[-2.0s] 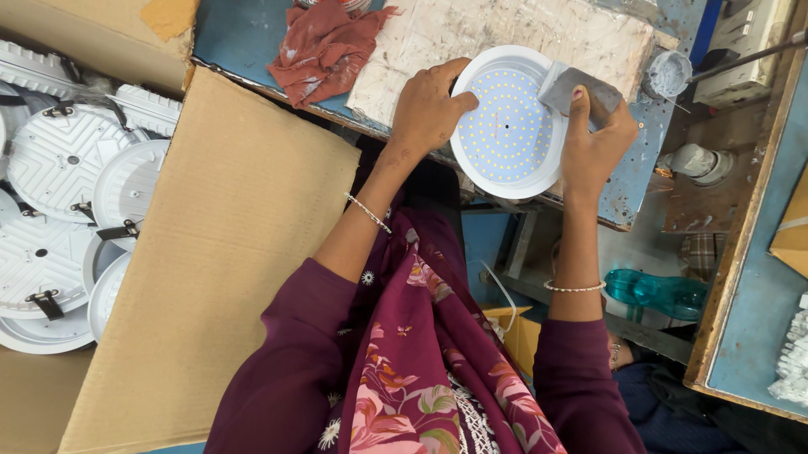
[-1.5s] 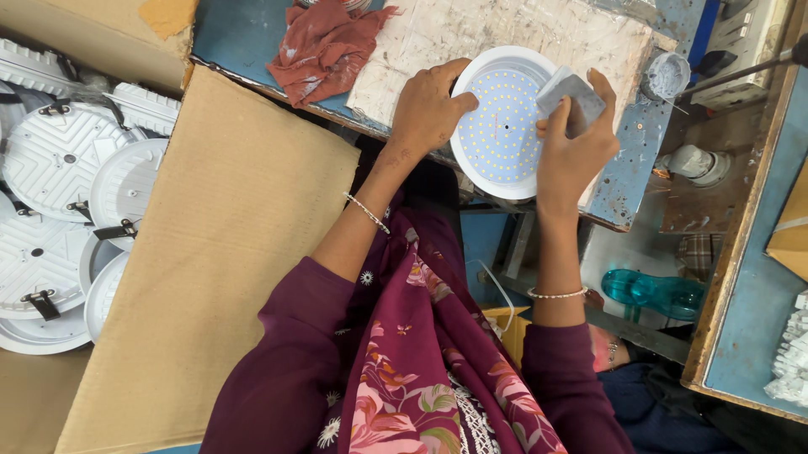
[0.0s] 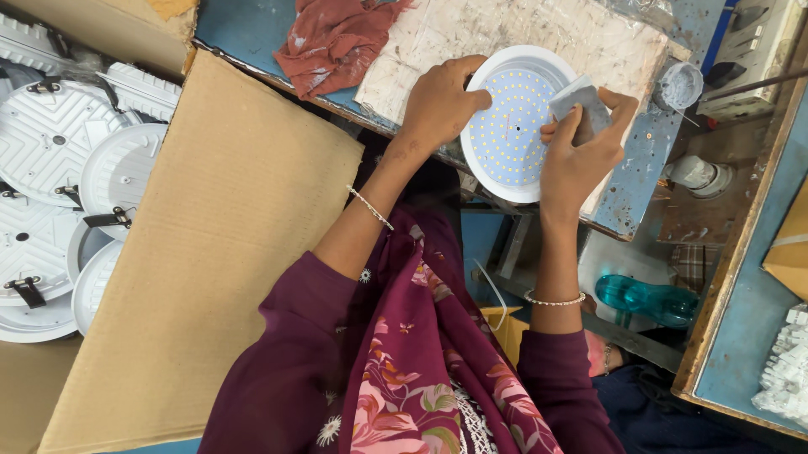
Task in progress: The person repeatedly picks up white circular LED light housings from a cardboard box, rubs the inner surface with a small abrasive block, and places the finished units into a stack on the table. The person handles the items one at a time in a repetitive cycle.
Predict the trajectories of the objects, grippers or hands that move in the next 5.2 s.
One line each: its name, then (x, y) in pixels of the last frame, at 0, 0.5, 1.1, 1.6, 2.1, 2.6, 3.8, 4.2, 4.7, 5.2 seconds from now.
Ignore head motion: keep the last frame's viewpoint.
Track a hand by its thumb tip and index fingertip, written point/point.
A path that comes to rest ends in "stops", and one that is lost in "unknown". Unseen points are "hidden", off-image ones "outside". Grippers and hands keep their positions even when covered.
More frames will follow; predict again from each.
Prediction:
white round housing with LED board: (520, 124) (527, 119) outside outside outside stops
grey metal scraper: (579, 110) (617, 110) (651, 138) (649, 145) (647, 124) (641, 119) (635, 140) (635, 143) (622, 140) (636, 90)
white round light housing: hidden hidden hidden hidden outside outside (520, 169) (514, 152) (512, 143) (510, 142)
left hand: (487, 102)/(492, 76) (496, 92)/(491, 69) outside outside (359, 139)/(365, 130) outside (491, 76)/(457, 94) (479, 53)/(461, 87) (481, 52)/(460, 87) (488, 76)/(450, 86)
right hand: (577, 106)/(596, 94) (613, 103)/(641, 92) (655, 137)/(671, 138) (655, 140)/(669, 139) (646, 116)/(678, 118) (645, 76)/(681, 74) (642, 136)/(654, 136) (641, 140)/(650, 137) (636, 144)/(636, 136) (644, 96)/(647, 89)

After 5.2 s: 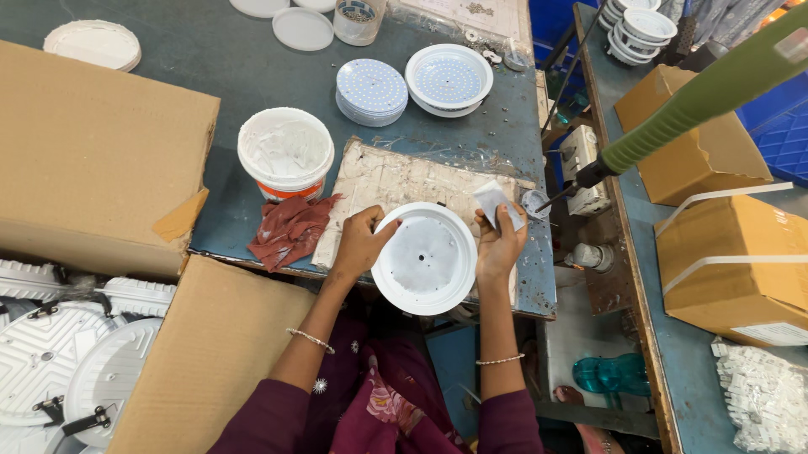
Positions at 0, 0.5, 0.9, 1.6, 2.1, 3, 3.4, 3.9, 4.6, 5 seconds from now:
grey metal scraper: (499, 207) (494, 211) (494, 211) (495, 205) (498, 204) (493, 195) (490, 206) (490, 214) stops
white round light housing: (423, 257) (423, 255) (424, 255) (428, 257) (171, 275) outside stops
white round light housing: (111, 378) (111, 378) (111, 378) (111, 378) (111, 378) (141, 353) (105, 365) (348, 268) (403, 243) (403, 243)
left hand: (400, 222)/(377, 234) (453, 267)/(470, 234) (446, 267)/(473, 250) (388, 269)/(368, 246) (64, 333)/(66, 306) (114, 349)/(95, 364) (40, 337)/(55, 326) (374, 315)/(375, 288) (287, 224)/(257, 205) (299, 209)/(235, 166)

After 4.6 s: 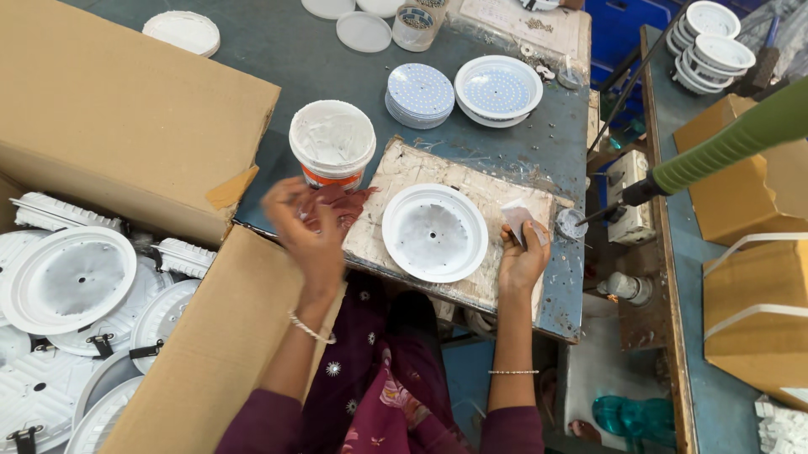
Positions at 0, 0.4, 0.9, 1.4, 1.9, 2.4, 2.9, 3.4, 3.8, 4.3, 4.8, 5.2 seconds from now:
grey metal scraper: (518, 222) (520, 222) (518, 228) (522, 234) (354, 182) (339, 179) (360, 155) (382, 139) (448, 173) (444, 227) (486, 239) (481, 227)
white round light housing: (434, 232) (434, 232) (434, 232) (434, 232) (434, 232) (434, 232) (434, 232) (434, 232) (426, 236) (433, 241) (437, 243) (447, 250)
white and orange paste tub: (332, 143) (329, 142) (327, 147) (342, 164) (342, 181) (342, 178) (330, 162) (324, 149) stops
left hand: (324, 205)/(301, 184) (337, 195)/(286, 148) (348, 193)/(307, 138) (350, 205)/(306, 135) (347, 212)/(312, 148) (348, 213)/(307, 146) (341, 205)/(297, 144) (298, 215)/(278, 195) (378, 227)/(373, 232) (396, 212)/(387, 235) (398, 220)/(397, 242) (425, 232)/(433, 216)
right hand: (530, 224)/(531, 220) (530, 224)/(532, 220) (526, 228)/(528, 224) (525, 230)/(530, 227) (350, 186)/(349, 170) (338, 185)/(336, 174) (368, 156)/(363, 145) (384, 143)/(376, 128) (454, 184)/(452, 168) (444, 254)/(440, 232) (485, 243)/(485, 246) (476, 224)/(472, 229)

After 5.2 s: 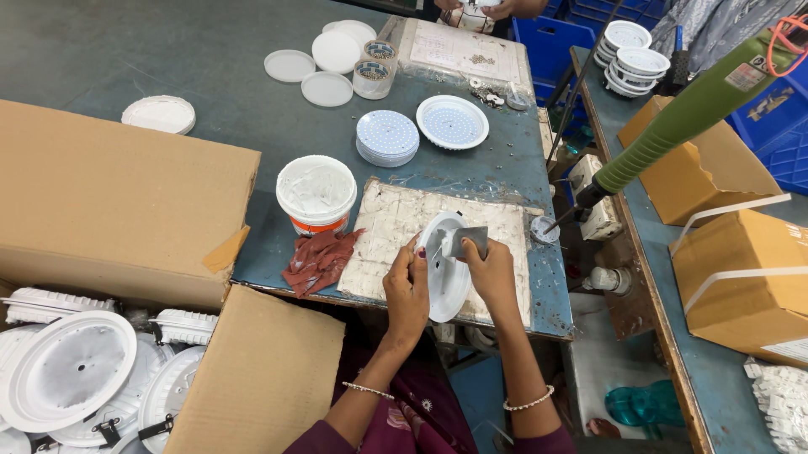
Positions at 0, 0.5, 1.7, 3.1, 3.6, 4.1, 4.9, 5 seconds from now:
grey metal scraper: (468, 242) (438, 256) (444, 296) (469, 287) (463, 279) (429, 264) (452, 316) (467, 307)
left hand: (421, 253)/(425, 238) (421, 242)/(424, 237) (423, 241)/(428, 232) (415, 245)/(420, 236) (414, 252)/(419, 241) (403, 253)/(412, 256) (405, 241)/(403, 262) (406, 243)/(409, 257)
right hand: (464, 240)/(461, 245) (442, 271)/(435, 251) (443, 304)/(444, 296) (466, 290)/(457, 274) (466, 284)/(466, 272) (425, 272)/(425, 258) (449, 317)/(434, 302) (468, 307)/(451, 292)

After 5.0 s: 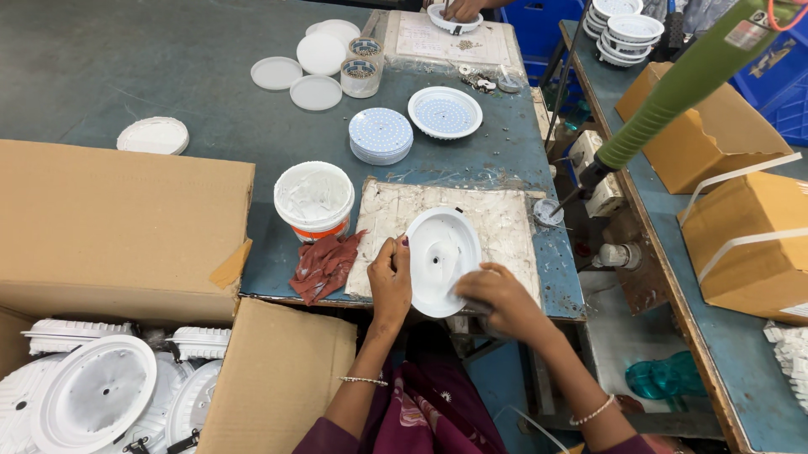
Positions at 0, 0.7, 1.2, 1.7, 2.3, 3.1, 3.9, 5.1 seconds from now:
grey metal scraper: (472, 300) (460, 261) (458, 296) (466, 287) (497, 248) (501, 251) (505, 254) (473, 282)
round LED board disc: (380, 130) (380, 130) (380, 130) (380, 130) (380, 130) (386, 136) (441, 275) (447, 315)
left hand: (405, 242)/(409, 256) (404, 244)/(411, 251) (409, 246)/(415, 237) (401, 232)/(399, 256) (408, 139)/(371, 129) (409, 137)/(364, 108) (374, 258)/(429, 232) (425, 304)/(431, 268)
right hand: (473, 300)/(455, 287) (458, 265)/(453, 251) (459, 296)/(451, 282) (470, 288)/(457, 274) (509, 246)/(503, 242) (512, 248)/(506, 244) (509, 264)/(507, 243) (459, 284)/(461, 270)

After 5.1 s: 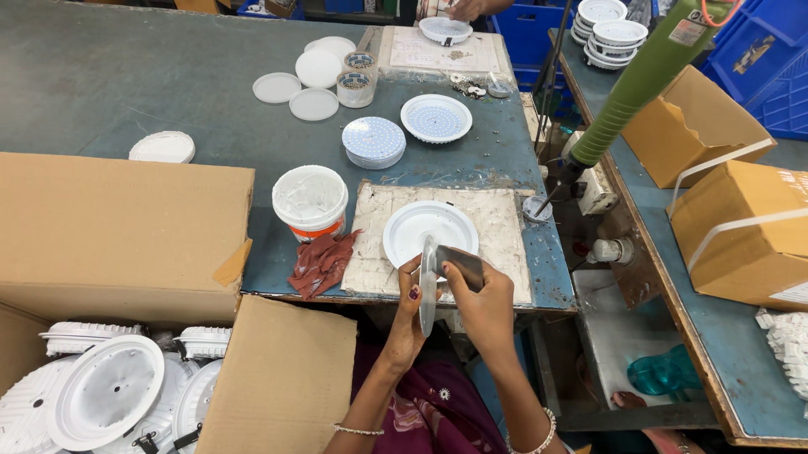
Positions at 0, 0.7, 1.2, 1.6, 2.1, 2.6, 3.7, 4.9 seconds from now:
grey metal scraper: (460, 266) (472, 297) (448, 296) (453, 318) (451, 307) (459, 298) (451, 259) (513, 241)
round LED board disc: (428, 286) (430, 282) (433, 286) (432, 291) (430, 300) (430, 286) (430, 280) (436, 245)
left hand: (415, 286)/(422, 256) (401, 269)/(436, 265) (410, 267)/(437, 268) (397, 261)/(439, 260) (390, 270)/(433, 265) (400, 275)/(429, 266) (397, 276)/(431, 260) (426, 238)/(389, 208)
right hand: (447, 268)/(449, 257) (459, 293)/(453, 278) (449, 299)/(437, 277) (468, 320)/(453, 305) (468, 325)/(452, 305) (458, 306)/(451, 285) (446, 264)/(440, 241) (511, 243)/(512, 231)

